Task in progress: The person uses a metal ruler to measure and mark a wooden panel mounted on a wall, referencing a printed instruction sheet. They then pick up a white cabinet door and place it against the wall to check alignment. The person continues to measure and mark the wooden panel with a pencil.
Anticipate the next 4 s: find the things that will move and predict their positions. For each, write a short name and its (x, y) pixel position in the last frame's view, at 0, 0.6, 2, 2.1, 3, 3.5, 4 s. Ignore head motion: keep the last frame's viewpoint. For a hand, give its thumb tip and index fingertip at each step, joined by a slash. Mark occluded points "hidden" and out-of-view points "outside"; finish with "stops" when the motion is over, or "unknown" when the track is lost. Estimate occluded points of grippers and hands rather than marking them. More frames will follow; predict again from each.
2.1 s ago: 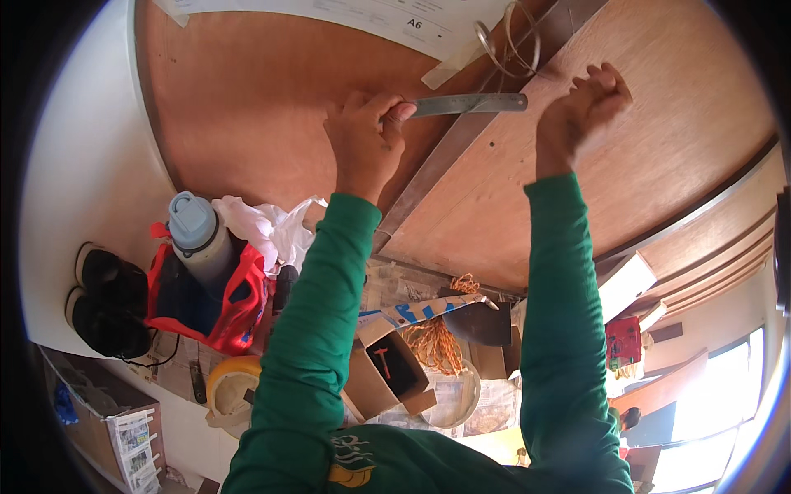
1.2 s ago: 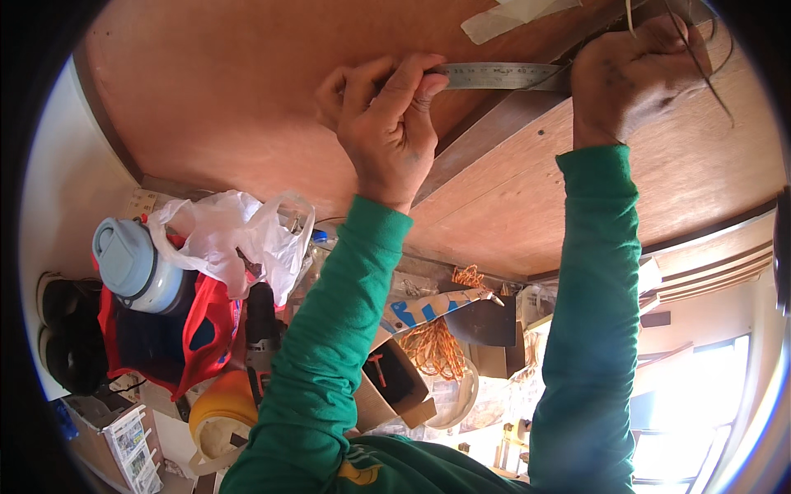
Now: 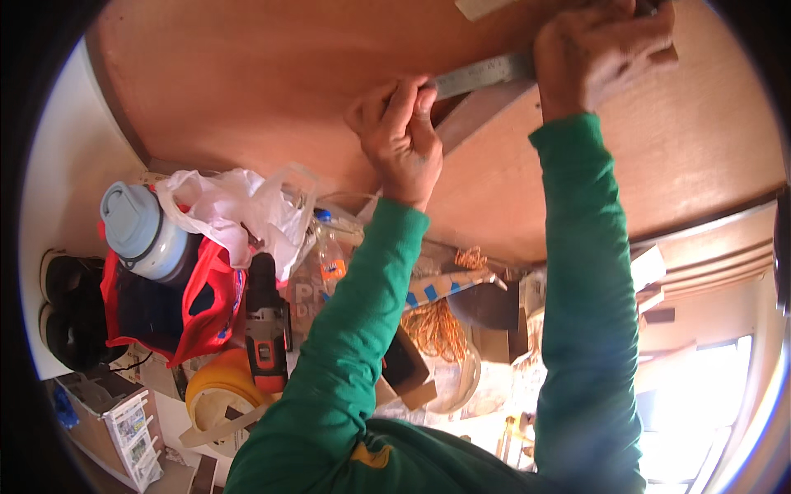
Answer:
steel ruler: (480, 75) (465, 83) (450, 104) (449, 105) (428, 123) (430, 130) (430, 123)
thin curled edge-band shaving: outside outside (561, 28) (568, 35) (575, 61) (595, 40) (569, 38)
left hand: (435, 94)/(430, 84) (414, 86)/(416, 76) (400, 109)/(405, 95) (403, 109)/(407, 95) (382, 124)/(377, 115) (386, 141)/(380, 132) (379, 133)/(379, 126)
right hand: outside/(658, 1) (580, 16)/(647, 24) (552, 47)/(620, 39) (551, 48)/(621, 40) (523, 67)/(586, 53) (525, 64)/(592, 56) (509, 65)/(578, 48)

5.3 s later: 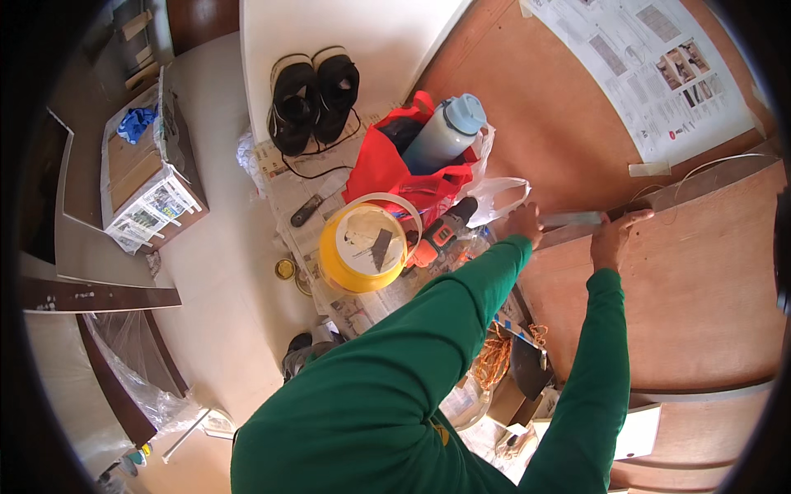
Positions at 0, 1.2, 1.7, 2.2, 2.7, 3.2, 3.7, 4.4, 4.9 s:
steel ruler: (570, 220) (198, 36) (152, 236) (232, 267) (473, 327) (481, 396) (517, 368) (518, 381) (512, 378)
yellow tub with white handle: (362, 247) (344, 263) (375, 269) (479, 457) outside (542, 490) (537, 485) stops
small dark scraper blade: (381, 247) hidden hidden hidden hidden outside (534, 489) (532, 491) (548, 476)
thin curled edge-band shaving: (686, 177) hidden hidden hidden hidden hidden hidden (630, 252) (630, 252)
left hand: (540, 226)/(531, 213) (141, 152)/(148, 137) (176, 277)/(170, 264) (251, 214)/(242, 220) (448, 370)/(453, 346) (460, 419)/(462, 414) (493, 396)/(494, 391) (501, 409)/(498, 405) (494, 407)/(492, 403)
right hand: (603, 219)/(646, 211) (344, 214)/(369, 184) (328, 221)/(334, 225) (508, 455)/(502, 454) outside (566, 490)/(556, 491) (572, 479)/(573, 479) outside (543, 484)/(541, 484)

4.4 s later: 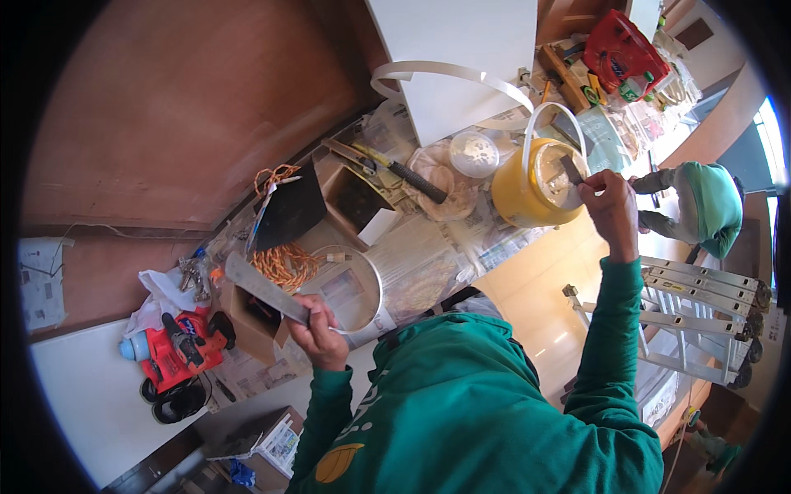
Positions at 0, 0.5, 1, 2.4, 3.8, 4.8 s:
steel ruler: (269, 293) (267, 301) (255, 308) (268, 354) (308, 286) (454, 163)
small dark scraper blade: (572, 170) (512, 180) (460, 147) (460, 147) hidden hidden
round clear plastic lid with putty: (475, 154) (475, 154) (475, 154) (479, 150) (541, 195) (596, 160)
left hand: (314, 304)/(311, 303) (311, 312)/(309, 311) (295, 318)/(290, 317) (262, 373)/(262, 369) (326, 308)/(322, 303) (482, 213)/(469, 212)
right hand: (583, 186)/(591, 184) (519, 206)/(521, 206) (441, 198)/(442, 198) (468, 171)/(477, 161) (565, 192)/(556, 197) (608, 183)/(620, 174)

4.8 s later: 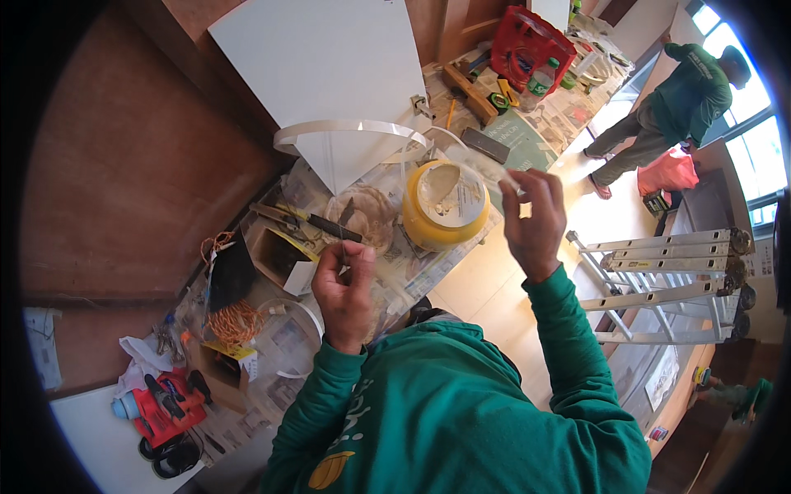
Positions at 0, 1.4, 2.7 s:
steel ruler: (336, 210) (347, 204) (227, 347)
round clear plastic lid with putty: (482, 168) (447, 191) (455, 181)
left hand: (369, 250)/(361, 251) (375, 257)/(366, 258) (262, 373)/(270, 360)
right hand: (505, 187)/(513, 174) (449, 227)/(456, 173) (455, 194)/(449, 131)

